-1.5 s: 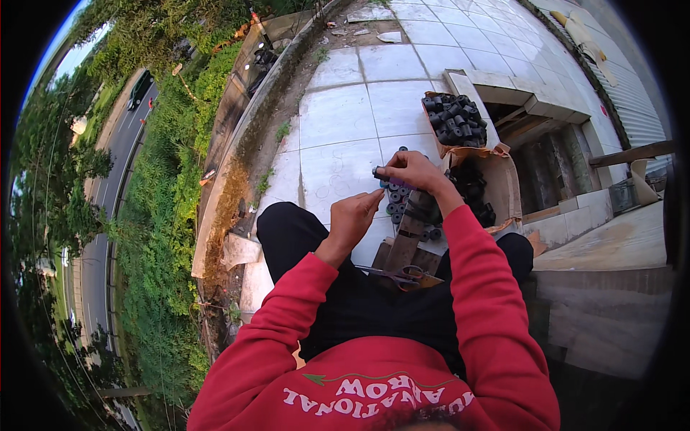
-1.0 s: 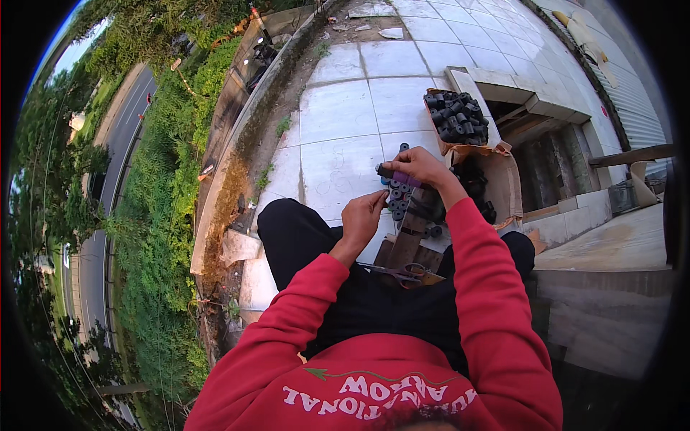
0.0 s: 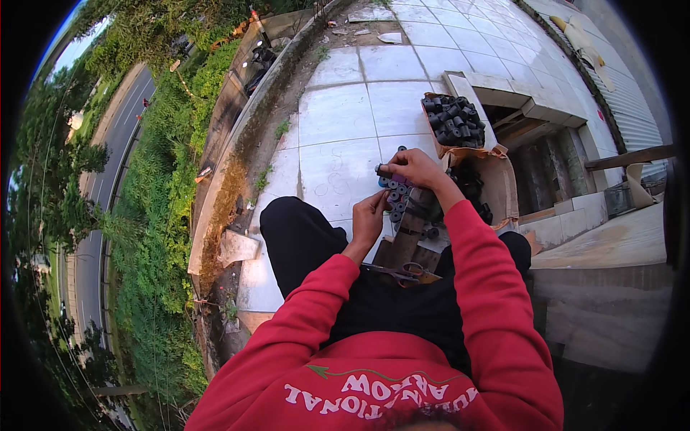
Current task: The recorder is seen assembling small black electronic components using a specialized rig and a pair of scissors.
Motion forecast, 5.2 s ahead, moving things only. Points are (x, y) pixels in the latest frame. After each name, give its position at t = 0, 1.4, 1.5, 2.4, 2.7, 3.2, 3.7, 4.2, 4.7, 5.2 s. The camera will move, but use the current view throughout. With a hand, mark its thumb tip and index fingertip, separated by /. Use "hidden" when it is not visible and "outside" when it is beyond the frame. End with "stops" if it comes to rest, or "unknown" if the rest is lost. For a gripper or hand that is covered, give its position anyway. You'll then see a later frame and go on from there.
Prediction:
metal crank handle of the winding rig: hidden hidden (453, 242) (453, 242) (453, 242) (456, 238) (455, 239) (454, 238) (454, 236) (455, 228)
left hand: (388, 195)/(389, 189) (386, 191)/(390, 186) (386, 190)/(391, 187) (389, 188)/(389, 173) (391, 187)/(391, 173) (393, 188)/(392, 174) (392, 187)/(392, 174) (391, 187)/(392, 175) (390, 184)/(394, 176) (385, 186)/(392, 182)
right hand: (384, 170)/(390, 170) (388, 170)/(394, 172) (389, 167)/(391, 169) (388, 164)/(403, 171) (410, 156)/(415, 157) (458, 266)/(457, 254) (456, 265)/(455, 256) (456, 264)/(455, 255) (456, 264)/(453, 254) (452, 255)/(451, 248)

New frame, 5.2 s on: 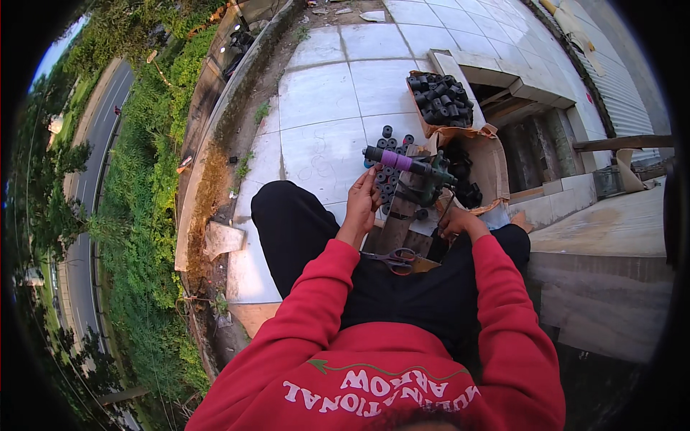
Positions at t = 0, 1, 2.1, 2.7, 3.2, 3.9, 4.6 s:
metal crank handle of the winding rig: (445, 210) (453, 175) (451, 221) (444, 197) (459, 164) (455, 215) (453, 178)
left hand: (372, 170)/(380, 165) (368, 182)/(368, 176) (365, 180)/(366, 176) (363, 182)/(364, 177) (364, 182)/(365, 179) (369, 184)/(370, 179) (371, 188)/(372, 182)
right hand: (443, 237)/(441, 230) (455, 171)/(455, 165) (454, 250)/(454, 250) (446, 204)/(448, 199) (465, 156)/(467, 152) (463, 242)/(462, 243) (452, 182)/(453, 178)

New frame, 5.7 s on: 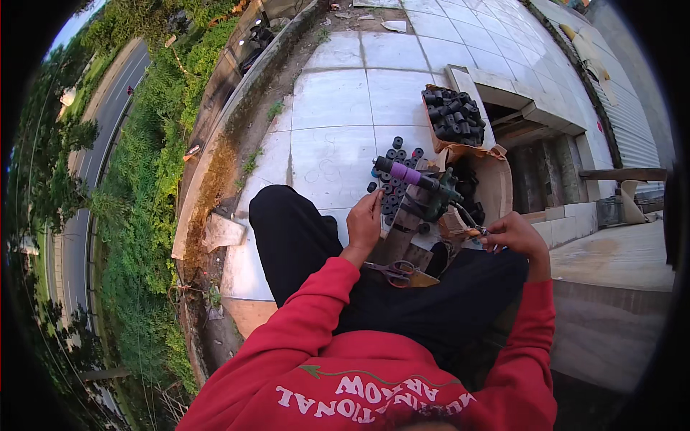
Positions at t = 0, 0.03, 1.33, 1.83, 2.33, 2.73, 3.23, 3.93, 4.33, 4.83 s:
metal crank handle of the winding rig: (470, 220) (470, 220) (445, 217) (462, 186) (482, 186) (465, 228) (449, 228) (464, 187) (481, 183) (456, 233)
right hand: (486, 238)/(485, 239) (485, 240)/(484, 240) (438, 231)/(441, 229) (466, 180)/(469, 179) (497, 184)/(499, 186) (473, 255)/(475, 255) (441, 251)/(446, 252) (468, 182)/(471, 179) (497, 177)/(498, 179) (455, 265)/(460, 266)

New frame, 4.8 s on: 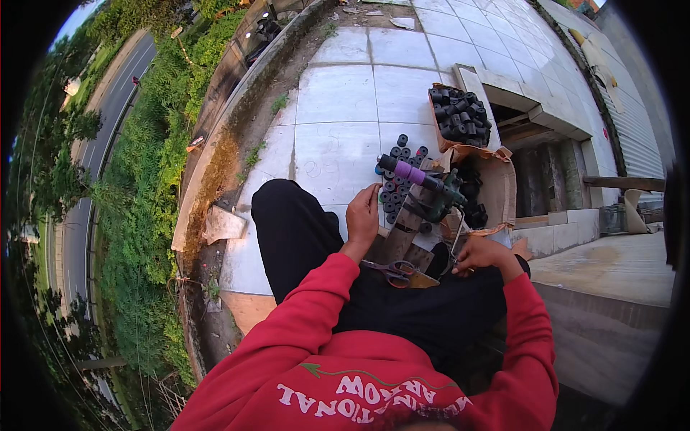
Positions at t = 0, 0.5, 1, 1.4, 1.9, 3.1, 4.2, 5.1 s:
metal crank handle of the winding rig: (457, 235) (453, 213) (473, 182) (485, 199) (456, 236) (480, 182) (449, 220) (484, 183)
right hand: (455, 267)/(460, 268) (448, 220)/(453, 218) (484, 175)/(488, 173) (502, 204)/(505, 207) (453, 270)/(457, 271) (494, 174)/(499, 176) (443, 238)/(448, 236) (500, 178)/(504, 179)

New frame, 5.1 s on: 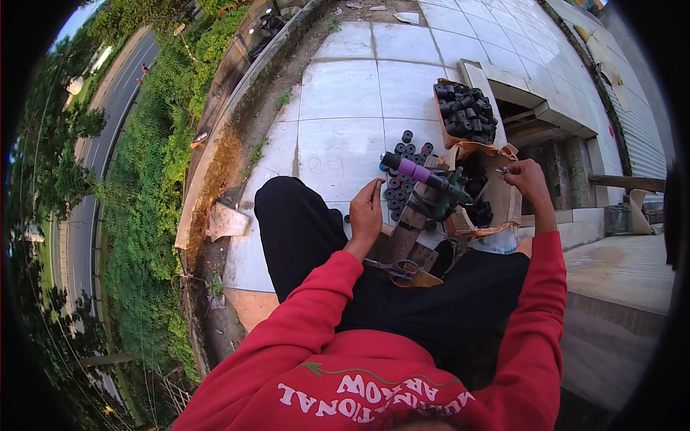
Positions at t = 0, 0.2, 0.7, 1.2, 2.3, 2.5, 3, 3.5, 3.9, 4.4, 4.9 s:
metal crank handle of the winding rig: (489, 181) (489, 199) (455, 233) (464, 197) (459, 234) (452, 232) (464, 198) (482, 180) (484, 209) (459, 234) (457, 236)
right hand: (506, 176)/(510, 177) (508, 204)/(513, 204) (448, 262)/(454, 263) (467, 197)/(470, 193) (454, 269)/(460, 269) (444, 259)/(451, 259) (463, 206)/(466, 202) (494, 171)/(499, 169) (505, 222)/(508, 220) (455, 268)/(460, 266) (454, 269)/(459, 268)

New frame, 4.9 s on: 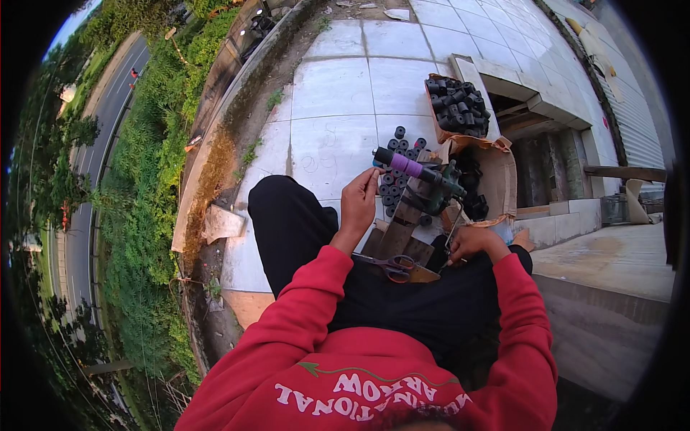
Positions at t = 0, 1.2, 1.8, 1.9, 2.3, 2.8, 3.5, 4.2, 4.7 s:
left hand: (376, 174)/(381, 173) (354, 187)/(360, 189) (371, 170)/(370, 159) (365, 170)/(372, 167) (371, 166)/(372, 179) (399, 140)/(383, 148) (372, 164)/(365, 164) (373, 198)/(368, 196) (376, 200)/(371, 198)
right hand: (450, 263)/(455, 261) (386, 167)/(389, 149) (385, 167)/(388, 150) (385, 167)/(389, 150) (387, 167)/(391, 149) (384, 167)/(388, 152) (384, 172)/(388, 154) (390, 165)/(393, 152) (381, 164)/(392, 153)

